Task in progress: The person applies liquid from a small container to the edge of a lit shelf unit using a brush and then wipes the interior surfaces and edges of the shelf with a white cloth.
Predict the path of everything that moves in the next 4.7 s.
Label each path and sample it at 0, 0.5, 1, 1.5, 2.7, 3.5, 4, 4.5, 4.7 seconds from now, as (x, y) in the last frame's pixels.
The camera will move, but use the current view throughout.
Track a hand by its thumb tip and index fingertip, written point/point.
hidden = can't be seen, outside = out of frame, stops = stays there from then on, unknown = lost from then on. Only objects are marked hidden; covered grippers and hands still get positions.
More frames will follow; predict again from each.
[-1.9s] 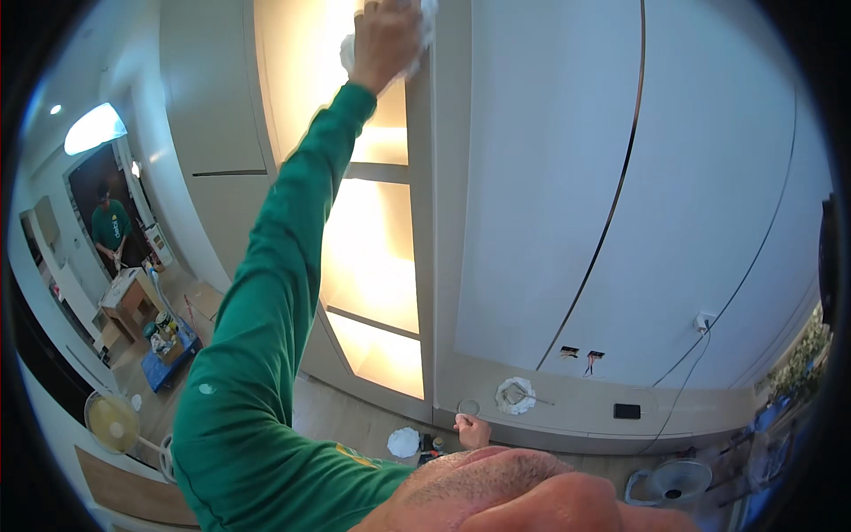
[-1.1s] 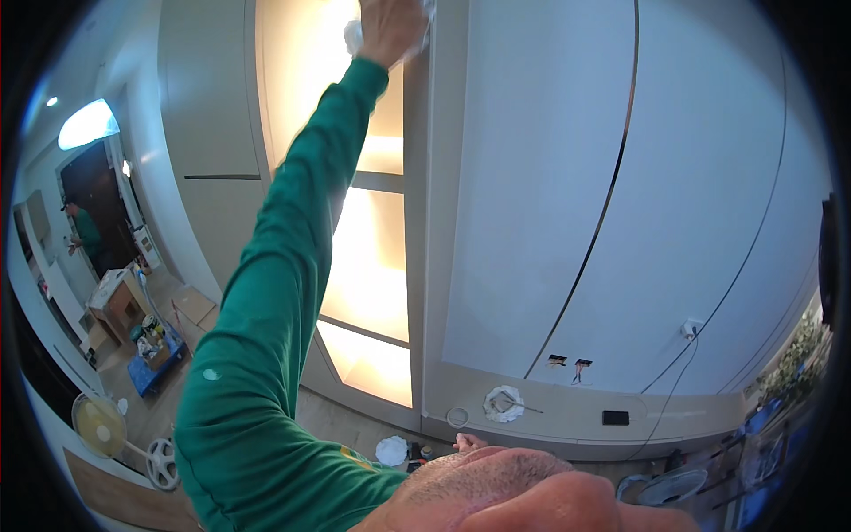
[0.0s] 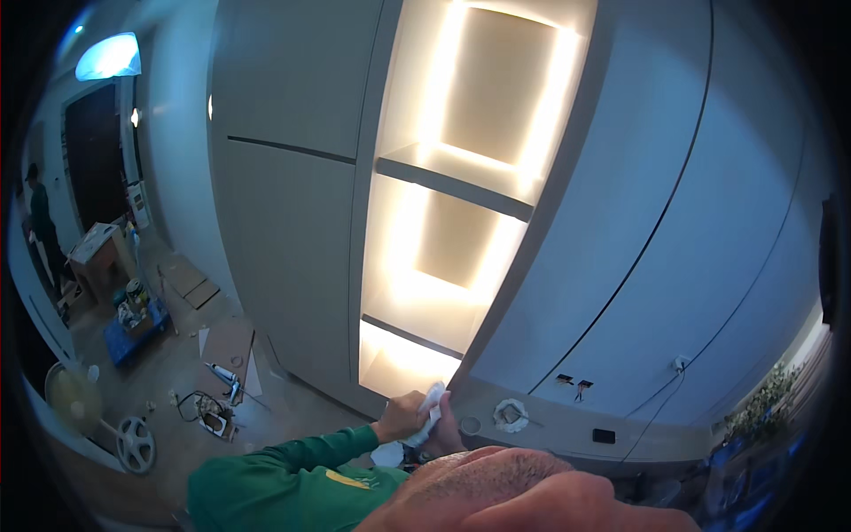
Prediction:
white wiping cloth: (427, 414) (380, 404) (393, 411) (485, 300) (403, 415) outside outside outside outside
left hand: (438, 407)/(432, 401) (389, 393)/(395, 401) (391, 373)/(416, 396) (388, 379)/(411, 397) (344, 397)/(345, 396) (390, 491)/(384, 485) (408, 490)/(404, 486) (580, 475)/(568, 480) (624, 494)/(617, 495)
right hand: (450, 399)/(428, 399) (414, 399)/(390, 399) (394, 433)/(419, 405) (485, 312)/(503, 291) (405, 421)/(419, 408) outside outside outside outside

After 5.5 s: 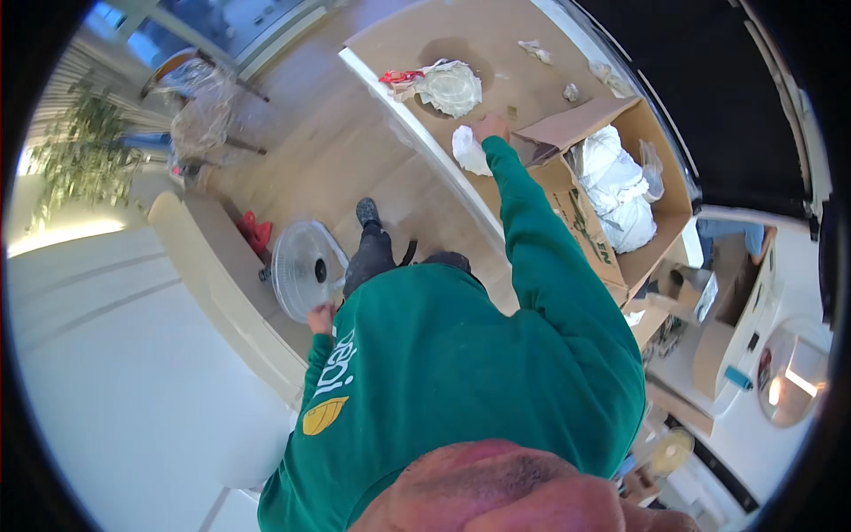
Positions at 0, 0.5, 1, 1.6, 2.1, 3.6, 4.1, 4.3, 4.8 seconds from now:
white wiping cloth: (471, 150) (466, 161) (451, 148) (425, 136) (438, 172) (436, 166) (445, 167) (431, 173) (463, 374)
crumpled stained masking tape wad with red scrap: (441, 86) (441, 86) (448, 82) (448, 72) (441, 80) (567, 58) (513, 69) (495, 113) (509, 420)
small crumpled tape scrap: (535, 51) (535, 51) (535, 51) (535, 51) (535, 51) (582, 48) (535, 67) (516, 114) (529, 392)
left hand: (330, 302)/(330, 309) (402, 97)/(402, 78) (400, 94)/(407, 91) (413, 72)/(426, 60) (425, 96)/(444, 85) (562, 73)/(559, 62) (514, 76)/(521, 78) (487, 121)/(501, 122) (510, 392)/(508, 397)
right hand: (475, 121)/(481, 122) (472, 133)/(481, 137) (464, 129)/(470, 131) (445, 123)/(459, 122) (450, 153)/(489, 148) (444, 145)/(475, 143) (449, 136)/(482, 137) (445, 135)/(505, 148) (494, 392)/(502, 386)

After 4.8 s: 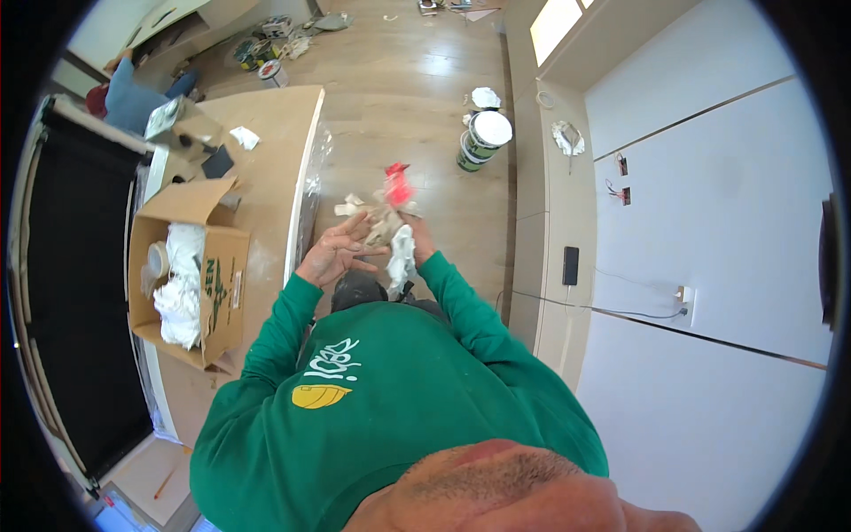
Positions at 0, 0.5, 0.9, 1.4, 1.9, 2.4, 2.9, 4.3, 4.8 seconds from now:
white wiping cloth: (400, 259) (431, 161) (447, 146) (431, 220) (440, 188) (427, 217) (455, 174) (477, 203) (465, 188)
crumpled stained masking tape wad with red scrap: (384, 213) (413, 170) (407, 57) (410, 16) (390, 128) (448, 10) (441, 23) stops
left hand: (357, 244)/(374, 218) (419, 148)/(420, 138) (417, 35)/(416, 33) outside (403, 91)/(402, 91) outside (475, 71)/(472, 75) (503, 206)/(495, 207) (503, 192)/(490, 198)
right hand: (391, 216)/(385, 208) (426, 125)/(411, 135) (459, 127)/(451, 132) (449, 208)/(447, 212) (464, 172)/(457, 183) (450, 202)/(449, 215) (492, 179)/(477, 166) (525, 206)/(509, 195) (539, 87)/(546, 78)

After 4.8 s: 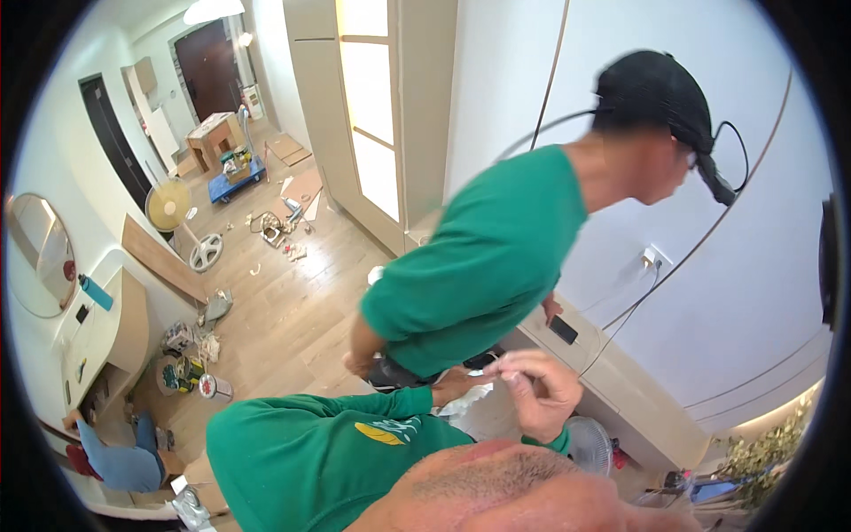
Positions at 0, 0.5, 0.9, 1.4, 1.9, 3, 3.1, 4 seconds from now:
white wiping cloth: (465, 398) (404, 397) (404, 359) (386, 369) (404, 398) (412, 379) (441, 379) (424, 351)
left hand: (492, 377)/(485, 383) (425, 386)/(428, 387) (408, 320)/(419, 321) (390, 354)/(382, 348) (407, 393)/(412, 381) (396, 357)/(428, 369) (403, 371)/(432, 378) (333, 326)/(340, 333)
right hand: (505, 371)/(505, 364) (451, 447)/(439, 472) (406, 363)/(405, 334) (404, 395)/(402, 383) (417, 366)/(396, 381) (418, 368)/(422, 366) (438, 373)/(437, 367) (420, 334)/(425, 329)

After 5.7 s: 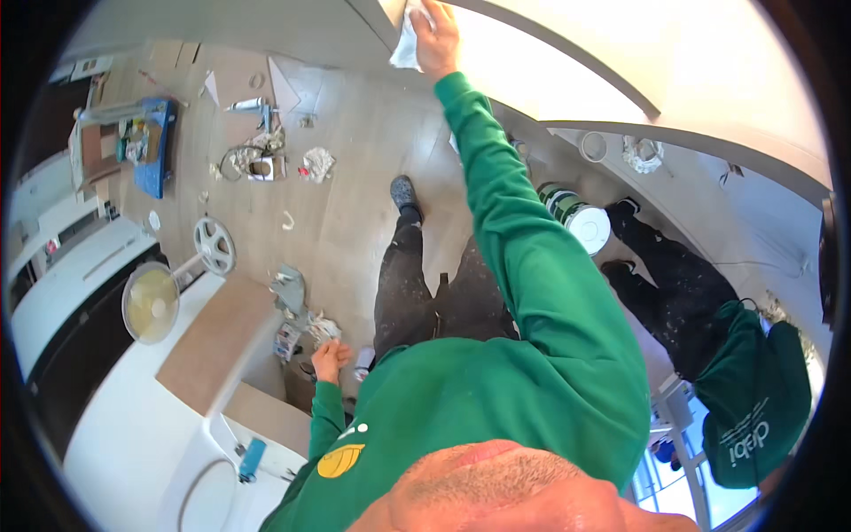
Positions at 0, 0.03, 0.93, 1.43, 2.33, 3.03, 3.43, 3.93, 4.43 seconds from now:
white wiping cloth: (408, 36) (409, 43) outside (495, 208) (594, 305) outside (597, 3) (581, 18) (599, 37)
left hand: (340, 341)/(345, 342) (331, 341)/(335, 342) (318, 269)/(323, 273) (363, 167)/(371, 171) (626, 94)/(612, 105) outside (633, 12)/(647, 9) (622, 32)/(646, 32) (638, 53)/(654, 55)
right hand: (423, 20)/(428, 3) (418, 20)/(426, 2) outside (504, 204)/(514, 178) (609, 298)/(621, 288) (592, 210)/(570, 174) (522, 313)/(519, 309) (490, 320)/(487, 315) (517, 312)/(517, 306)

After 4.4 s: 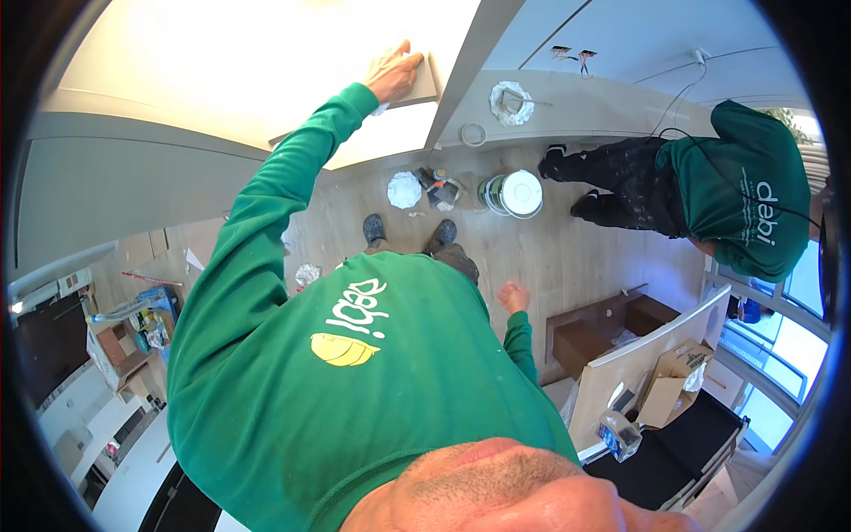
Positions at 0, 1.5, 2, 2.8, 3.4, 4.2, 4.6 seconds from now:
white wiping cloth: (386, 82) (372, 90) (402, 143) (394, 34) (364, 24) hidden hidden
left hand: (410, 69)/(421, 59) (400, 76)/(414, 68) (422, 123)/(442, 117) (404, 11)/(413, 2) (371, 15)/(369, 17) outside outside
right hand: (506, 282)/(505, 279) (495, 286)/(493, 287) (504, 278)/(502, 274) (501, 296)/(499, 296) (499, 297)/(497, 294) (501, 299)/(500, 297) (504, 291)/(503, 288)

